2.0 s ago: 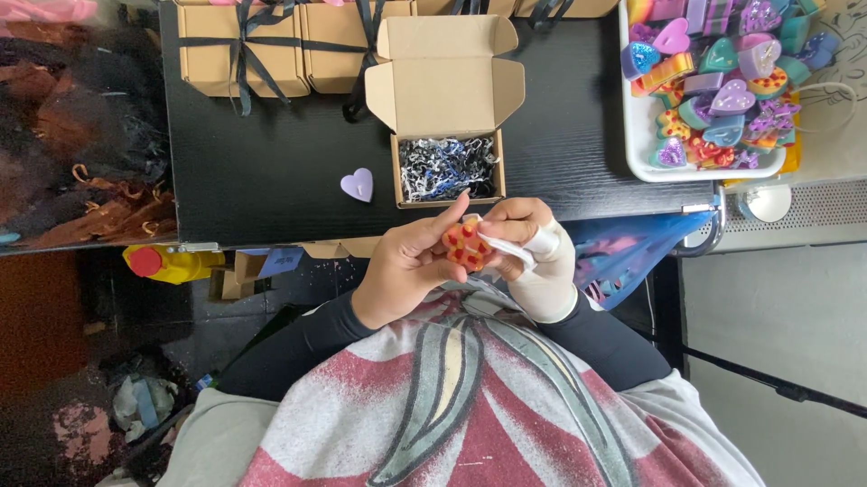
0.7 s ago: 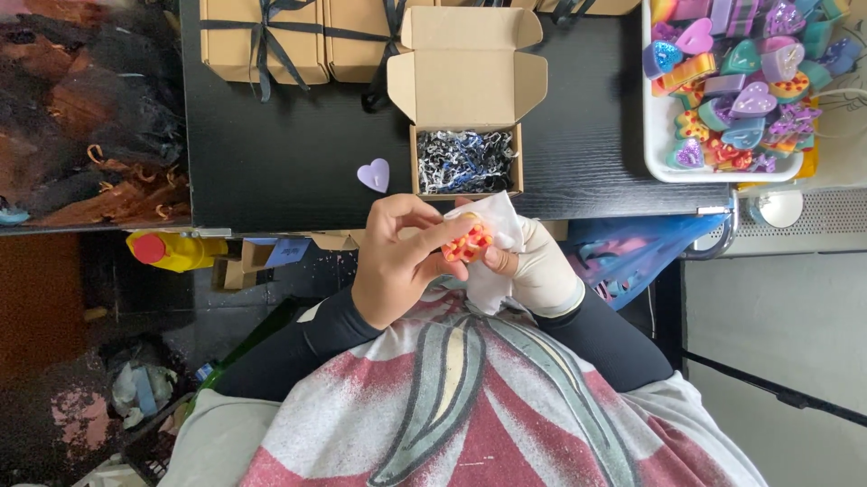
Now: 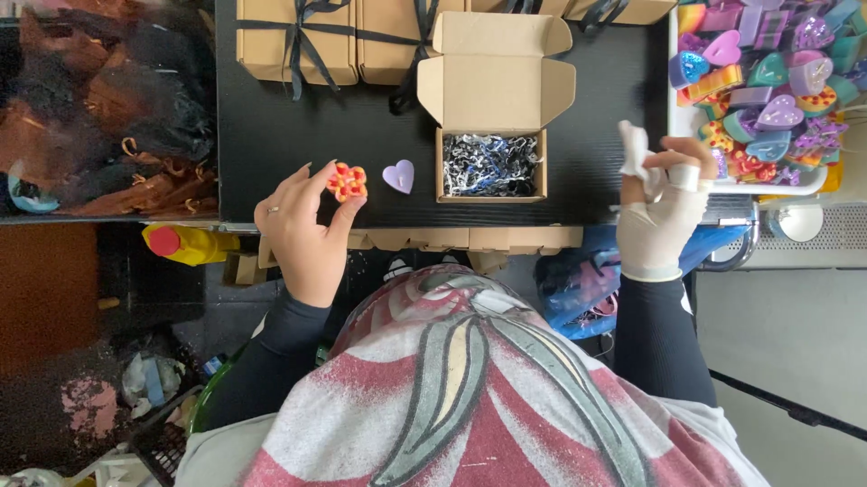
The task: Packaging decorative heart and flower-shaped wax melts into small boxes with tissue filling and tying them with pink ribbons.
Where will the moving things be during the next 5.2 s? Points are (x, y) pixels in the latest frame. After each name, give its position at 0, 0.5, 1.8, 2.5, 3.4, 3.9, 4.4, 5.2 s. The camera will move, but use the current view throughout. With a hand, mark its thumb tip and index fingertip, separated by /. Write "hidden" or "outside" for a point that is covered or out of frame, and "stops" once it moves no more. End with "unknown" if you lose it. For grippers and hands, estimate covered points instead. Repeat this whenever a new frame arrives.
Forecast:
lavender heart wax melt: (398, 176) (398, 176) (398, 176) (398, 176) (398, 176) (398, 176) (418, 195) (450, 227)
white wiping tissue: (635, 153) (628, 131) (632, 150) stops
brown organza pouch: hidden hidden hidden (175, 159) (425, 245) (399, 273) (322, 237) (411, 231)
left hand: (366, 199)/(334, 169) (382, 186)/(352, 157) (209, 214)/(214, 208) (158, 169)/(153, 168) (418, 242)/(414, 205) (408, 327)/(425, 220) (353, 250)/(339, 217) (422, 237)/(406, 198)
right hand: (628, 170)/(648, 169) (596, 174)/(647, 143) (637, 168)/(640, 152) (649, 162)/(649, 157) (456, 254)/(459, 258) (445, 309)/(437, 294) (386, 194)/(364, 129) (459, 261)/(453, 203)

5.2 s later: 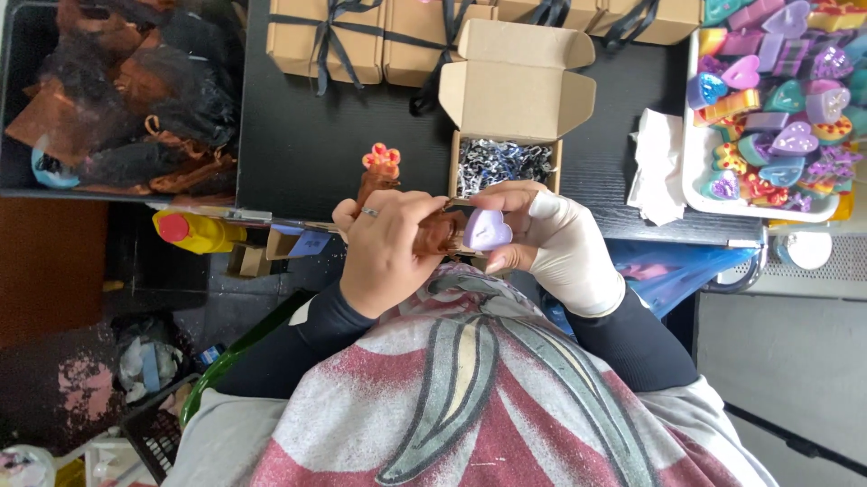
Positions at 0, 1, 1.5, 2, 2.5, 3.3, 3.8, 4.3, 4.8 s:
lavender heart wax melt: (486, 230) (471, 230) (460, 255) (461, 255) (441, 245) (517, 172) (524, 174) (540, 165) (539, 165)
brown organza pouch: (436, 233) (465, 230) (462, 255) (465, 248) (446, 242) (518, 169) (528, 169) (540, 163) (542, 164)
left hand: (445, 239)/(436, 199) (476, 244)/(469, 194) (450, 200)/(486, 228) (464, 207)/(470, 203) (410, 191)/(416, 192) (462, 203)/(460, 199) (509, 180)/(516, 163) (534, 176)/(531, 157) (529, 191)/(536, 159)
right hand: (485, 264)/(481, 207) (478, 255)/(472, 239) (497, 259)/(497, 242) (481, 257)/(507, 214) (499, 290)/(503, 245) (521, 152)/(523, 140) (521, 150)/(544, 133) (554, 183)/(561, 171) (533, 214)/(556, 193)

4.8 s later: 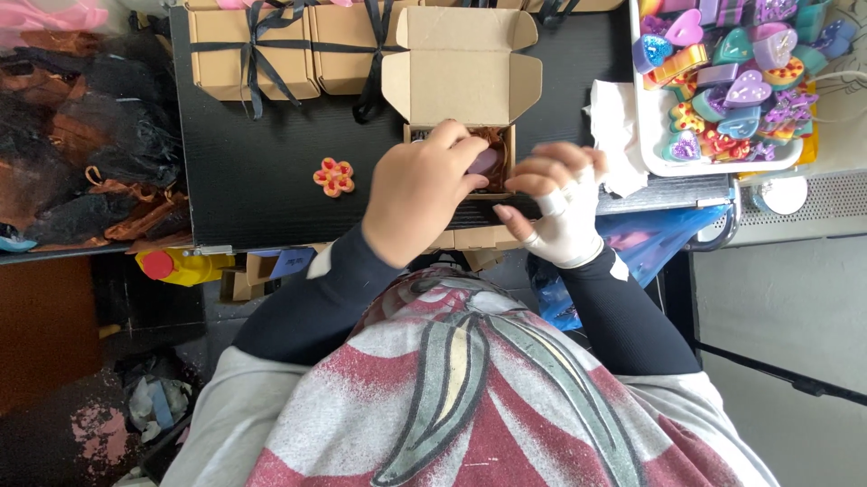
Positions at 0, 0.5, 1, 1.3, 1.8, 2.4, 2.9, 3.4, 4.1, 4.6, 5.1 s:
orange flower wax melt: (333, 177) (333, 177) (383, 199) (471, 239) (483, 261) (466, 267) (499, 252) (494, 273) (501, 271) (480, 259) (478, 271)
brown organza pouch: hidden hidden hidden (433, 249) (425, 215) (422, 239) (440, 301) (430, 303) (443, 272) (439, 265) (440, 280)
left hand: (480, 187)/(481, 153) (349, 204)/(300, 160) (396, 213)/(362, 172) (472, 265)/(465, 212) (424, 218)/(413, 189) (421, 240)/(401, 218) (424, 261)/(451, 249) (412, 272)/(409, 265) (441, 303)/(456, 256) (443, 282)/(453, 238) (455, 313)/(478, 274)
right hand: (495, 207)/(513, 183) (491, 204)/(518, 181) (483, 242)/(486, 226) (478, 265)/(463, 197) (484, 296)/(464, 235) (463, 306)/(446, 246) (507, 281)/(475, 232) (508, 300)/(469, 258) (498, 318)/(484, 247) (483, 300)/(466, 238) (492, 305)/(456, 250)

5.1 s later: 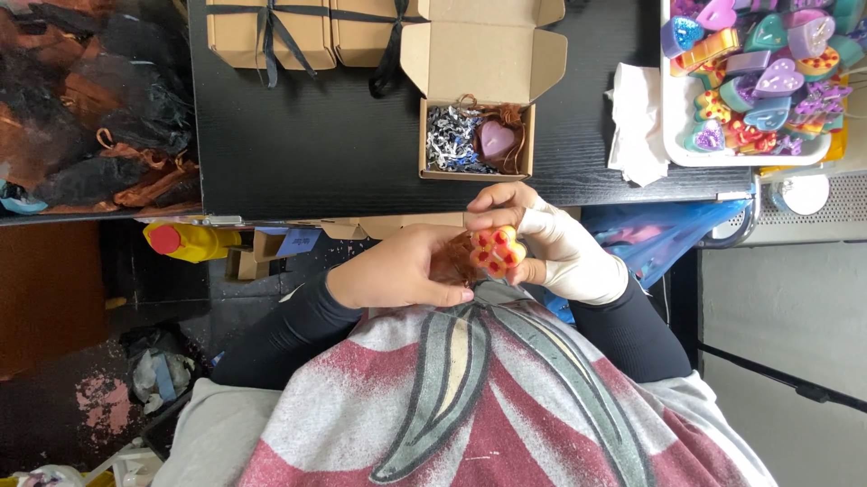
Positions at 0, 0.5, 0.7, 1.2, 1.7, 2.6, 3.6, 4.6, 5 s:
orange flower wax melt: (496, 250) (480, 249) (477, 217) (480, 218) (479, 205) (481, 218) (465, 246) (441, 240) (420, 240)
brown organza pouch: (454, 260) (459, 257) (464, 246) (463, 259) (467, 263) (460, 273) (463, 261) (449, 227) (426, 230)
left hand: (469, 294)/(493, 255) (476, 299)/(490, 260) (480, 286)/(498, 232) (484, 296)/(497, 243) (474, 273)/(491, 232) (460, 220)/(455, 212) (458, 215)/(448, 208) (439, 193)/(469, 186) (391, 167)/(425, 171)
right hand: (511, 285)/(473, 229) (493, 280)/(484, 211) (500, 237)/(502, 206) (485, 243)/(495, 200) (480, 232)/(493, 192) (501, 235)/(473, 200) (485, 268)/(482, 232) (479, 250)/(480, 229) (493, 301)/(493, 278)

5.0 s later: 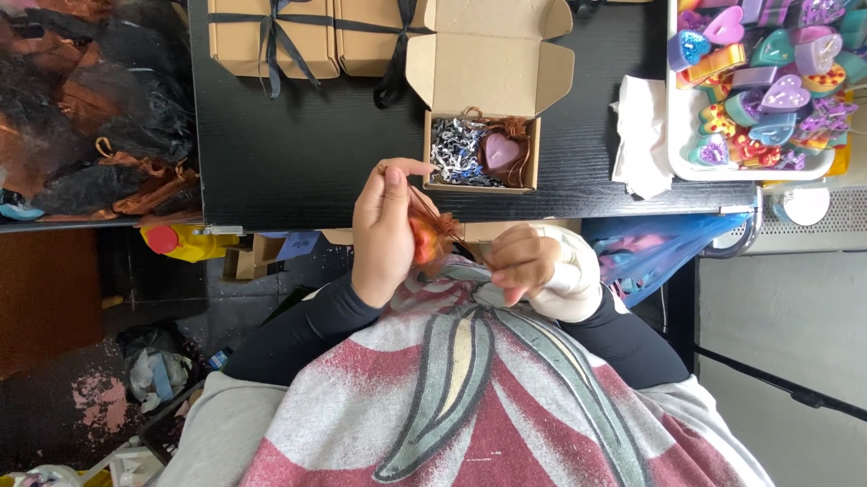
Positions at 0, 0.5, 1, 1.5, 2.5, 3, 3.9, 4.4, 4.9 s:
orange flower wax melt: (423, 242) (448, 203) (462, 151) (458, 152) (449, 165) (458, 188) hidden hidden hidden
lavender heart wax melt: (500, 152) (500, 152) (500, 152) (500, 152) (500, 152) (510, 181) hidden hidden hidden
brown organza pouch: (504, 150) (504, 150) (504, 150) (504, 150) (504, 150) (515, 180) hidden hidden hidden
brown organza pouch: (429, 233) (451, 203) (463, 148) (460, 145) (449, 158) (457, 181) hidden hidden hidden
small cardboard box with shredded filling: (481, 142) (481, 142) (481, 142) (481, 142) (481, 142) (489, 176) (485, 229) (488, 218) (498, 238)
left hand: (395, 169)/(428, 174) (431, 179)/(447, 167) (438, 160)/(437, 148) (438, 168)/(432, 160) (434, 195)/(429, 181) (468, 226)/(374, 109) (468, 266)/(444, 200) (474, 263)/(421, 153) (477, 270)/(471, 223)
right hand: (495, 305)/(496, 282) (469, 202)/(468, 187) (457, 119)/(455, 104) (492, 137)/(486, 130) (541, 140)/(560, 125) (546, 187)/(567, 99) (494, 263)/(517, 203) (499, 251)/(581, 139) (518, 269)/(547, 240)

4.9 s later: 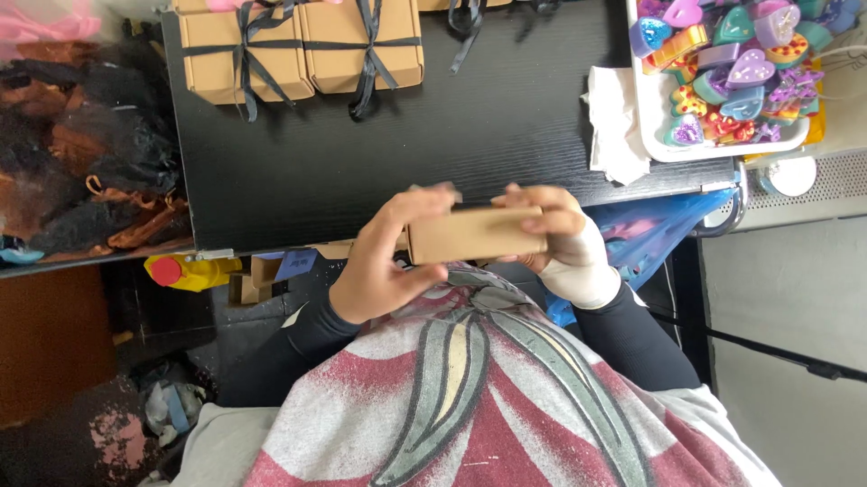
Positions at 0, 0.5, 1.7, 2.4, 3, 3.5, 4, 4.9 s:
small cardboard box with shredded filling: (477, 234) (486, 183) (473, 158) stops
pink ribbon: hidden hidden (601, 260) (598, 263) (762, 256) (577, 257) (764, 284) (667, 282)
blue plastic bag of ribbons: (643, 233) (643, 233) (620, 256) (638, 246) (626, 247) (644, 236) (628, 246) (626, 244)
left hand: (454, 266)/(442, 221) (468, 239)/(464, 151) (557, 264)/(567, 243) (563, 269)/(583, 236) (556, 264)/(556, 262) (559, 261)/(560, 258) (553, 264)/(559, 263) (553, 265)/(553, 262)
right hand: (500, 262)/(522, 230) (603, 250)/(624, 256) (635, 239)/(635, 227) (618, 263)/(625, 263) outside (563, 269)/(577, 257) outside/(851, 306) (741, 298)/(709, 304)

